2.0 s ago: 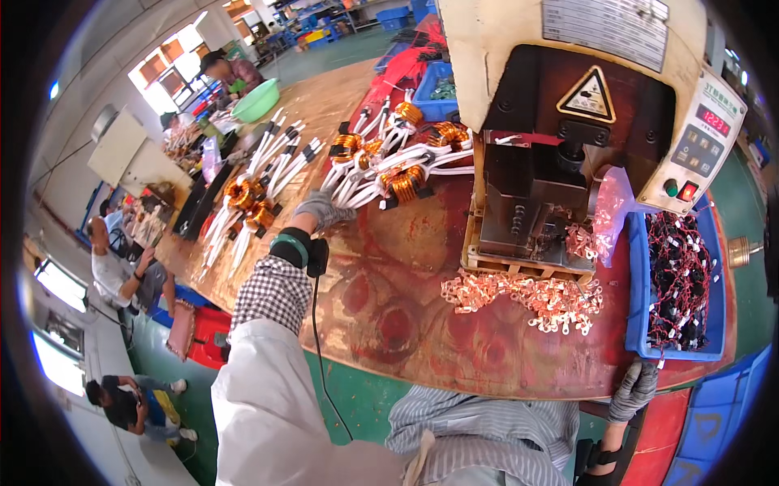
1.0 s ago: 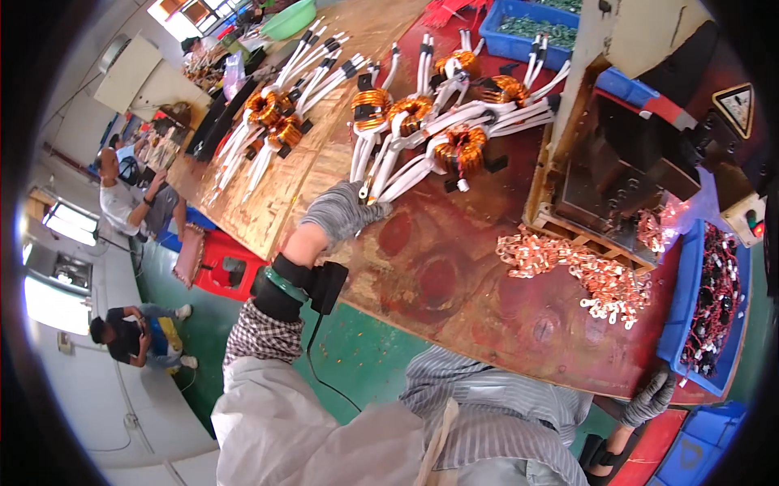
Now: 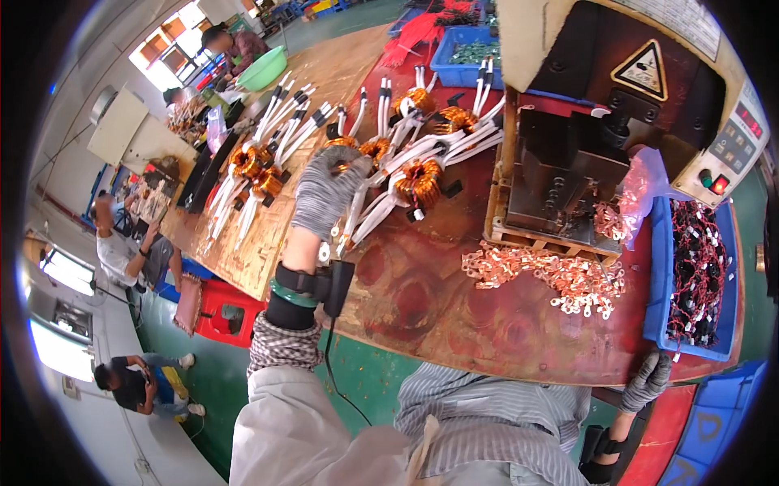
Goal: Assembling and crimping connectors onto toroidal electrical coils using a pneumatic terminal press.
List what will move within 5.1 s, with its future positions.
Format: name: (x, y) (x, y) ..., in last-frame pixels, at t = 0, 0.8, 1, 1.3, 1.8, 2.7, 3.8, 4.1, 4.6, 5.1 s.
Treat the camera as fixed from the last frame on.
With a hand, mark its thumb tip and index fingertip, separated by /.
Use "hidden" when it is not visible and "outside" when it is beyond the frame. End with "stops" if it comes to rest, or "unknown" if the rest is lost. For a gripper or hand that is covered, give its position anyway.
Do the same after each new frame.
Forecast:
copper toroidal coil with white leads: (417, 183) (417, 183) (417, 183) (395, 167) (367, 174) hidden (362, 232) (287, 296) (234, 269) (356, 394)
copper toroidal coil with white leads: (341, 149) (337, 156) (337, 156) (337, 156) (300, 154) stops
copper toroidal coil with white leads: (375, 152) (375, 152) (375, 152) (353, 150) (341, 152) (324, 157) stops
copper toroidal coil with white leads: (454, 122) (454, 122) (454, 122) (437, 119) (397, 127) (400, 133) stops
copper toroidal coil with white leads: (416, 103) (416, 103) (416, 103) (416, 103) (386, 104) (381, 109) stops
left hand: (367, 160)/(362, 157) (441, 169)/(428, 113) (446, 164)/(450, 115) (424, 156)/(423, 108) (377, 160)/(372, 121) (430, 166)/(419, 154) (365, 255)/(332, 183) (300, 320)/(253, 262) (204, 310)/(199, 276) (377, 379)/(407, 385)
right hand: (653, 358)/(658, 351) (650, 363)/(660, 353) (656, 361)/(663, 350) (656, 359)/(665, 348) (652, 363)/(661, 353) (649, 368)/(657, 360) (647, 358)/(653, 351) (648, 356)/(652, 348) (547, 367)/(554, 353) (493, 431)/(478, 423)

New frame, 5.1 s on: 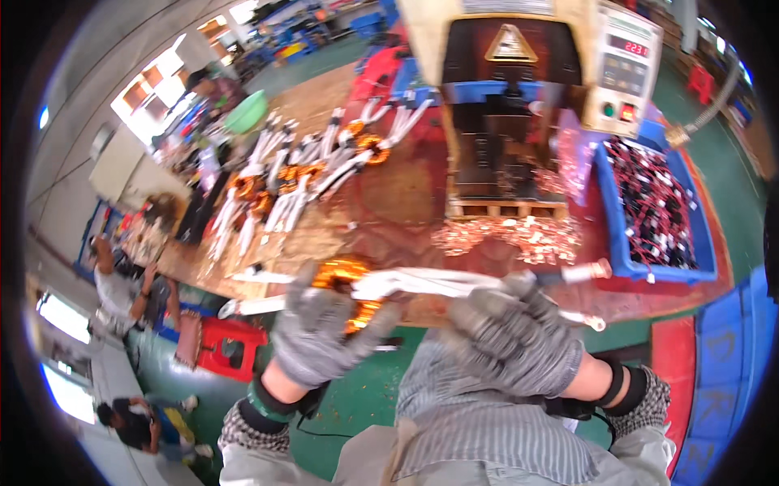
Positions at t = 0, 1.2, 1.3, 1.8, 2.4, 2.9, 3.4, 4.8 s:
copper toroidal coil with white leads: (344, 295) (399, 291) (404, 274) (330, 291) (340, 180) (374, 188) stops
copper toroidal coil with white leads: (247, 188) (247, 188) (247, 188) (247, 188) (247, 188) (243, 191) (239, 193) (382, 241)
left hand: (367, 321)/(389, 310) (395, 328)/(417, 320) (395, 316)/(422, 307) (341, 318)/(357, 303) (351, 192)/(335, 167) (268, 182)/(248, 161) (251, 205)/(223, 185) (350, 239)/(399, 218)
right hand: (476, 352)/(453, 331) (480, 332)/(494, 313) (480, 324)/(497, 308) (518, 310)/(506, 262) (524, 283)/(525, 268) (541, 298)/(545, 283) (519, 302)/(523, 284) (496, 309)/(494, 307)

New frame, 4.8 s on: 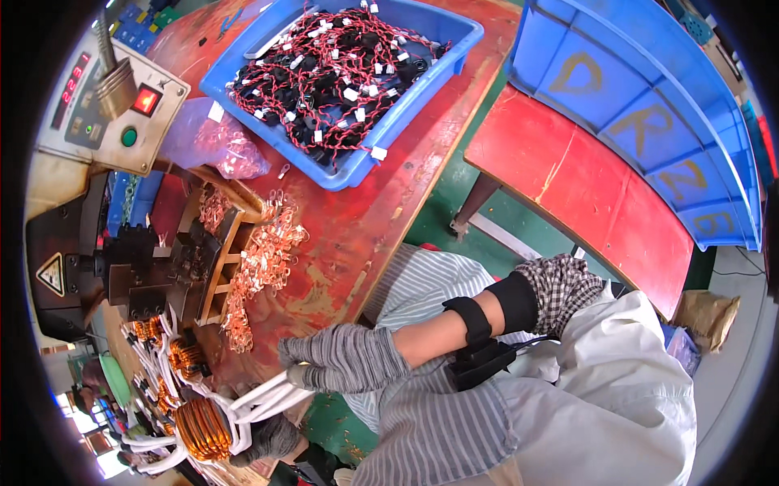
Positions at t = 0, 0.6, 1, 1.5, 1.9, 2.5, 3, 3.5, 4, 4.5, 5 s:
copper toroidal coil with white leads: (203, 429) (181, 393) (144, 373) (146, 374) (150, 373) (158, 364) (152, 354) (152, 352) (155, 355) (154, 355) (147, 368)
small copper ring terminal: hidden hidden hidden (230, 283) (210, 313) (197, 284) (188, 275) (187, 268) (210, 268) (210, 268) hidden
left hand: (208, 424)/(201, 377) (211, 410)/(199, 370) (189, 403)/(172, 366) (184, 388)/(170, 351) (189, 393)/(175, 354) (196, 389)/(185, 352) (183, 381)/(179, 344) (183, 381)/(175, 346) (185, 381)/(178, 349) (186, 386)/(177, 349) (199, 405)/(187, 365)
right hand: (296, 376)/(301, 362) (285, 321)/(301, 317) (321, 237)/(313, 211) (239, 285)/(230, 279) (216, 307)/(211, 307) (199, 274)/(196, 272) (188, 262)/(188, 259) (187, 256)/(186, 250) (187, 249)/(188, 240) (181, 214)/(183, 213) (213, 321)/(221, 320)

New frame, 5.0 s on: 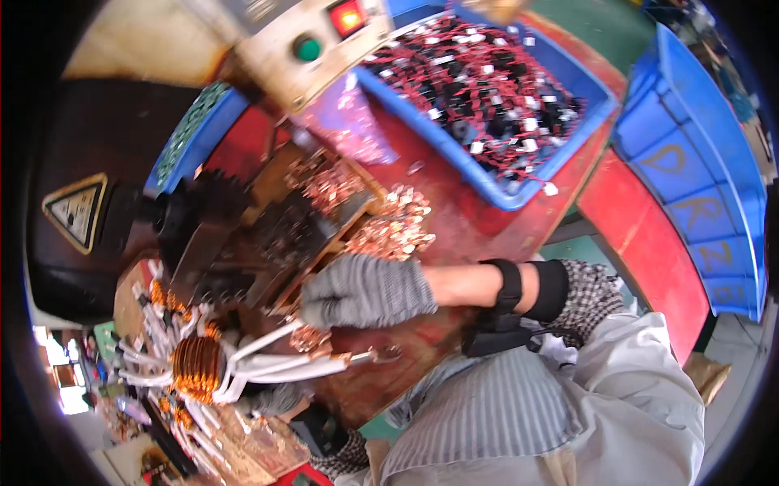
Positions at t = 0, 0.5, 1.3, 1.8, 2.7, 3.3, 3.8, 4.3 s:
copper toroidal coil with white leads: (198, 368) (215, 395) (227, 370) (220, 368) (226, 365) (225, 370) stops
left hand: (231, 401)/(221, 353) (220, 411)/(238, 389) (257, 425)/(250, 340) (247, 424)/(226, 349) (260, 402)/(243, 349) (230, 409)/(219, 346) (251, 403)/(237, 357) (248, 406)/(242, 354)
right hand: (313, 320)/(313, 317) (330, 344)/(350, 359) (545, 37)/(533, 22) (644, 13)/outside (400, 309)/(396, 323) (415, 334)/(391, 328) (411, 326)/(378, 326) (416, 319)/(380, 318)

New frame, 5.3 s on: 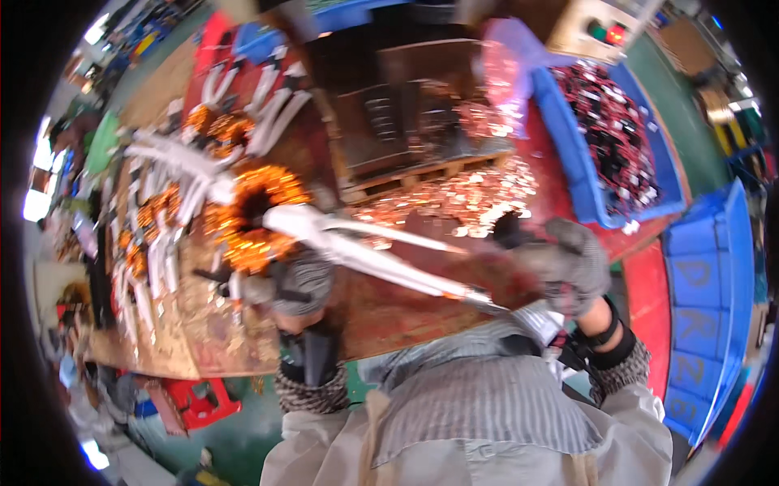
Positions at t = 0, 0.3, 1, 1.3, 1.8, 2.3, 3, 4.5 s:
copper toroidal coil with white leads: (259, 217) (320, 194) (260, 221) (256, 224) (265, 218) (269, 234) (306, 260) (242, 217)
black ring component with red twisted wire: (508, 230) (562, 239) (480, 270) (476, 270) (479, 272) (464, 239) (403, 272) (293, 210)
left hand: (242, 292)/(274, 201) (329, 252)/(326, 215) (241, 287)/(297, 209) (247, 284)/(303, 221) (251, 263)/(311, 212) (278, 248)/(350, 220) (311, 239)/(379, 245) (221, 252)/(269, 175)
right hand: (545, 289)/(519, 258) (567, 244)/(580, 254) (506, 282)/(513, 286) (500, 286)/(510, 290) (498, 293)/(508, 294) (475, 259)/(477, 202) (424, 255)/(415, 232) (451, 192)/(432, 178)

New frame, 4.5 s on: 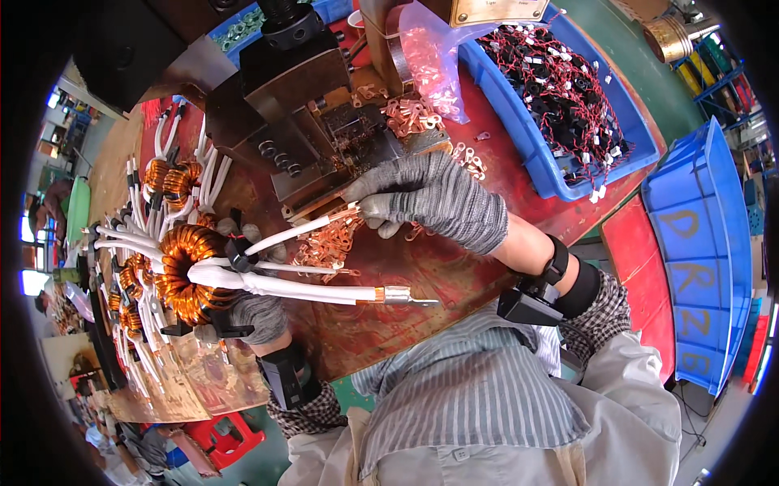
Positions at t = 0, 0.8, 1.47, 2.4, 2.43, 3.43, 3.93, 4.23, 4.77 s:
copper toroidal coil with white leads: (197, 273) (197, 253) (198, 249) (196, 249) (196, 249) (197, 259) (198, 262) (198, 258) (193, 251)
black ring component with red twisted wire: (240, 255) (234, 230) hidden hidden hidden (239, 245) (238, 248) (239, 245) hidden
small copper ring terminal: (348, 211) (332, 165) (325, 150) hidden hidden hidden hidden hidden hidden
small copper ring terminal: hidden hidden hidden hidden hidden hidden (345, 197) (345, 192) (329, 154)
left hand: (189, 309)/(209, 230) (187, 309)/(192, 235) (176, 300)/(190, 227) (177, 300)/(190, 230) (177, 303)/(189, 231) (185, 327)/(199, 235) (183, 330)/(207, 227) (182, 329)/(201, 235) (177, 305)/(193, 225)
right hand: (373, 207)/(355, 196) (351, 153)/(343, 143) (342, 144)/(338, 133) (425, 92)/(420, 82) (418, 105)/(411, 91) (433, 171)/(424, 170) (374, 199)/(362, 192) (368, 190)/(352, 184) (342, 140)/(351, 134)

